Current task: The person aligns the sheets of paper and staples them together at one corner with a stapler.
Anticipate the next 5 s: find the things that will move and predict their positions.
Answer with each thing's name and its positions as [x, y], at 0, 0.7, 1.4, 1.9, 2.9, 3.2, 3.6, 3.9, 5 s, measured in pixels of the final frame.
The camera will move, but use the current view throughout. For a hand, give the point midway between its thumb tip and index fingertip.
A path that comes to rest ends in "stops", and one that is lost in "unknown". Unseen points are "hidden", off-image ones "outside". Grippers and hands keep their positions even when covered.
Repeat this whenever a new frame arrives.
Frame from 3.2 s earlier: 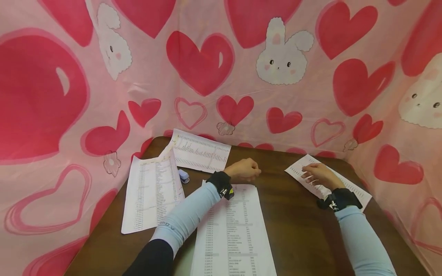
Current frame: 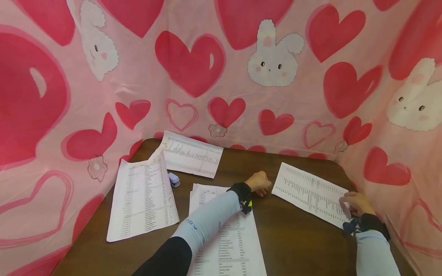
printed paper sheet: [311, 195] [313, 196] [309, 188] [298, 174] [290, 170] stops
left hand: [268, 188] [274, 195] [277, 185] [274, 175] [271, 174] [273, 179] [273, 181] [274, 181] [255, 161]

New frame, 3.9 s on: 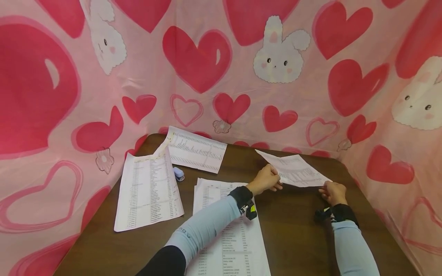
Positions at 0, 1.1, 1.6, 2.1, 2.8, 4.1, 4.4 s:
printed paper sheet: [294, 170] [294, 169] [281, 174] [274, 175] [265, 166] [240, 185] [236, 199]
left hand: [278, 178] [259, 157] [256, 150] [253, 155] [240, 149] [212, 146] [207, 155]
right hand: [325, 187] [332, 172] [318, 163] [308, 160] [291, 158] [262, 167] [258, 178]

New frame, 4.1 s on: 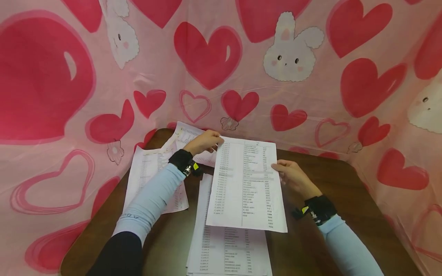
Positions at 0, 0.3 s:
printed paper sheet: [246, 182] [241, 197]
left hand: [220, 143] [214, 151]
right hand: [269, 165] [264, 177]

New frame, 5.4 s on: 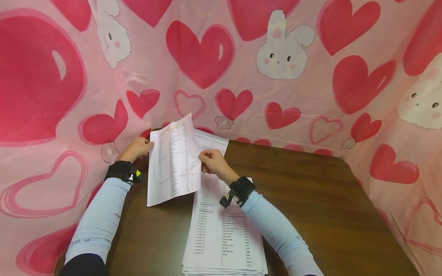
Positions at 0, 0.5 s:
printed paper sheet with yellow header: [174, 162] [184, 158]
right hand: [194, 159] [208, 156]

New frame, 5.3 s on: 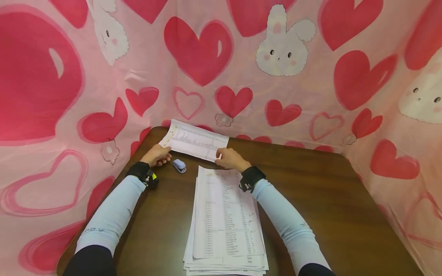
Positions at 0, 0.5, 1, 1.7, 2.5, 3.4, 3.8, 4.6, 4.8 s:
printed paper sheet with yellow header: [195, 142] [194, 142] [187, 142] [193, 142] [211, 155] [213, 168] [215, 182] [222, 203] [225, 207]
left hand: [166, 154] [164, 148] [157, 145] [160, 139] [175, 142] [179, 144] [184, 152] [192, 175] [194, 179]
right hand: [213, 161] [209, 163] [216, 152] [223, 140] [225, 137] [235, 149] [240, 163] [247, 187] [247, 191]

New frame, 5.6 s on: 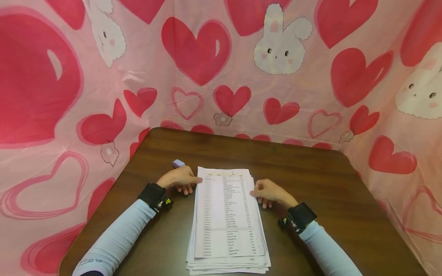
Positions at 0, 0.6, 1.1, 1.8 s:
stack of printed papers: [227, 220] [226, 216] [225, 207] [231, 150]
left hand: [194, 186] [201, 184] [204, 171] [205, 128]
right hand: [251, 196] [250, 194] [251, 187] [265, 140]

